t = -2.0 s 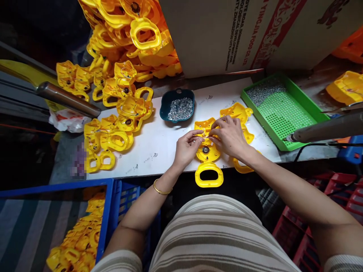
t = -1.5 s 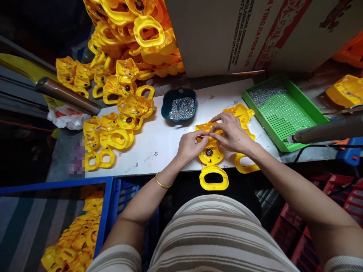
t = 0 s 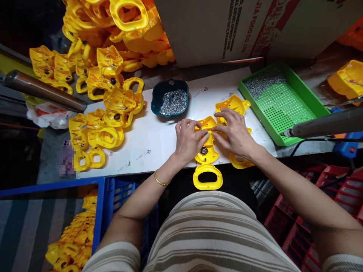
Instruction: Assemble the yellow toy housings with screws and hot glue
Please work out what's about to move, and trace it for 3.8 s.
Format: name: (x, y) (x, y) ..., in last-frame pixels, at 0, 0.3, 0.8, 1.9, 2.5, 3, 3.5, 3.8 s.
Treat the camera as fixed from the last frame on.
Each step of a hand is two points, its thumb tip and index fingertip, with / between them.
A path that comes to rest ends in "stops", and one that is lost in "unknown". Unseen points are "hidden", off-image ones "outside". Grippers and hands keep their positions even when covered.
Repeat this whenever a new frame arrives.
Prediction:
grey electric screwdriver: (328, 125) (328, 125) (328, 125) outside outside outside outside (320, 100)
right hand: (215, 134)/(211, 132) (215, 135)/(210, 132) (214, 135)/(210, 132) (347, 96)/(337, 96) outside outside outside/(352, 118) (250, 114)/(251, 102)

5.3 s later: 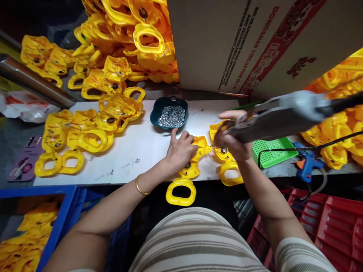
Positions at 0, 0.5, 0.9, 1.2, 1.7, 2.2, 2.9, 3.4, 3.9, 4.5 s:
yellow toy housing half with handle: (189, 168) (179, 163) (176, 161) stops
yellow toy housing half with handle: (225, 154) (225, 154) (226, 151) (227, 151) (229, 152) (227, 153) (229, 154) (230, 152) (233, 152) (224, 160)
grey electric screwdriver: hidden (294, 130) (308, 136) (312, 144) (319, 165) stops
left hand: (195, 149)/(195, 151) (197, 142)/(197, 140) (219, 145)/(222, 139) (224, 142)/(223, 135) (225, 143)/(225, 138) (228, 139)/(225, 135) (230, 140)/(227, 136) (223, 136)/(229, 127) (228, 138)/(234, 137) (229, 145)/(232, 141)

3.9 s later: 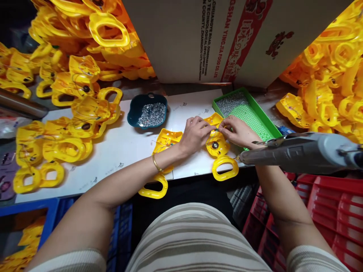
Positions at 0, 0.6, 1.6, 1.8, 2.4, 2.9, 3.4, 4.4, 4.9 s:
yellow toy housing half with handle: (217, 146) (209, 155) stops
grey electric screwdriver: (301, 153) (301, 153) (302, 143) (308, 131) (324, 125) (318, 91) (305, 89) (268, 99) (252, 97)
left hand: (210, 132)/(216, 130) (211, 139)/(215, 134) (205, 137)/(207, 135) (205, 136)/(206, 134) (206, 136)/(207, 134) (206, 135)/(207, 135) stops
right hand: (219, 130)/(220, 131) (213, 136)/(215, 138) (277, 160)/(262, 127) (279, 148)/(270, 123) (284, 130)/(279, 121) (271, 99)/(269, 96) (267, 97)/(264, 97) (229, 117)/(225, 109) (221, 118)/(221, 117)

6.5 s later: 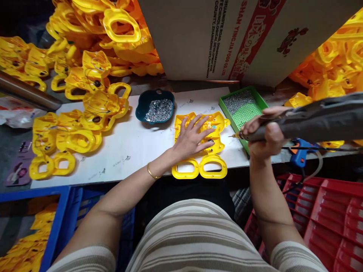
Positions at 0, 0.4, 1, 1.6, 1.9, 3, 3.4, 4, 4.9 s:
grey electric screwdriver: (306, 123) (312, 164) (306, 165) (296, 170) (276, 169) (286, 137) (277, 130) (279, 129) (311, 162)
left hand: (210, 140)/(210, 130) (164, 113)/(160, 108) (162, 110)/(162, 107) (207, 168)/(208, 155) (209, 170)/(209, 153) (218, 183)/(224, 163) (216, 172)/(225, 163) (218, 176)/(225, 164) (207, 151)/(207, 149)
right hand: (268, 125)/(265, 116) (287, 162)/(285, 147) (260, 162)/(259, 149) (284, 174)/(265, 158) (265, 179)/(249, 161) (253, 140)/(247, 130) (243, 134)/(239, 127) (234, 138)/(236, 133) (278, 164)/(274, 148)

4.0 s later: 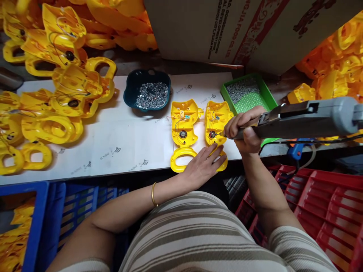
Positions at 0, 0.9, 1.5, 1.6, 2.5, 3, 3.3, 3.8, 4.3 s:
grey electric screwdriver: (301, 121) (334, 160) (324, 158) (323, 158) (322, 169) (328, 165) (317, 157) (304, 167) (294, 168)
left hand: (216, 168)/(224, 157) (207, 143)/(207, 142) (207, 148)/(207, 144) (210, 147)/(212, 141) (154, 97)/(152, 96) (150, 93)/(151, 89) (199, 149)/(204, 144) (210, 160)/(213, 145) (209, 159)/(215, 143)
right hand: (244, 130)/(244, 125) (293, 161)/(290, 143) (277, 161)/(274, 143) (279, 161)/(276, 144) (284, 171)/(278, 151) (285, 168)/(277, 148) (316, 162)/(293, 145) (303, 184)/(277, 153) (297, 179)/(272, 155)

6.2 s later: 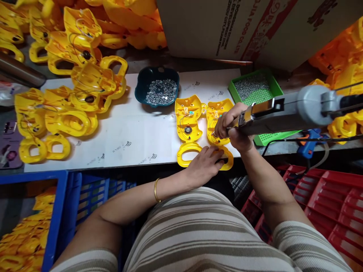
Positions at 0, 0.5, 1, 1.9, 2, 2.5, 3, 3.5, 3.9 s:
grey electric screwdriver: hidden (287, 140) (289, 162) (312, 151) (323, 148) (280, 158) (272, 158) (268, 158) (271, 156)
left hand: (220, 166)/(224, 163) (227, 170)/(225, 158) (161, 98)/(161, 93) (168, 103)/(169, 102) (184, 128)/(185, 126) (201, 161)/(204, 150) (201, 161)/(205, 150) (201, 162)/(206, 150) (201, 163)/(197, 146)

